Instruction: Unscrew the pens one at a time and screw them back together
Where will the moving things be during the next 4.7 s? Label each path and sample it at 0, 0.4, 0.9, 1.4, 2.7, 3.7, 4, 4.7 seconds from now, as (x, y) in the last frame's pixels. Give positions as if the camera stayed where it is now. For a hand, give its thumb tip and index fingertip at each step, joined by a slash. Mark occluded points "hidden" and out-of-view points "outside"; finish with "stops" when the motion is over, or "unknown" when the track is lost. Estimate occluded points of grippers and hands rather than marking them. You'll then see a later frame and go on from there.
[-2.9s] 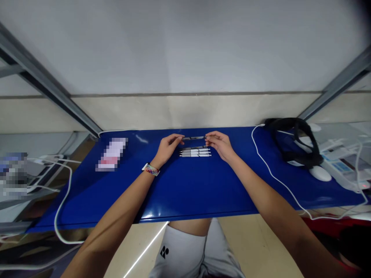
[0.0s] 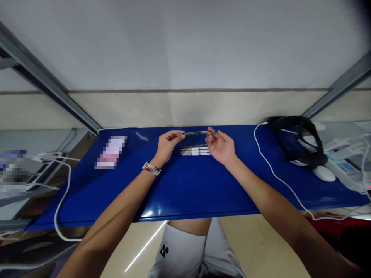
dark translucent pen: (196, 133) (196, 133) (196, 133) (196, 134) (198, 133) (195, 143) stops
left hand: (186, 136)/(185, 132) (186, 137)/(184, 132) (185, 137)/(184, 132) (186, 137)/(184, 132) (187, 137)/(185, 133) (186, 143)/(188, 145) stops
right hand: (216, 131)/(211, 129) (214, 132)/(211, 129) (213, 132)/(212, 129) (214, 132)/(212, 129) (216, 132)/(214, 130) (204, 143)/(201, 144) stops

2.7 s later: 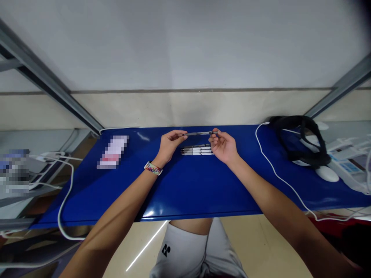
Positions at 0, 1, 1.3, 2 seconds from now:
dark translucent pen: (199, 134) (197, 144) stops
left hand: (188, 137)/(186, 133) (187, 144)/(189, 145) stops
right hand: (217, 132)/(215, 130) (206, 143)/(202, 144) stops

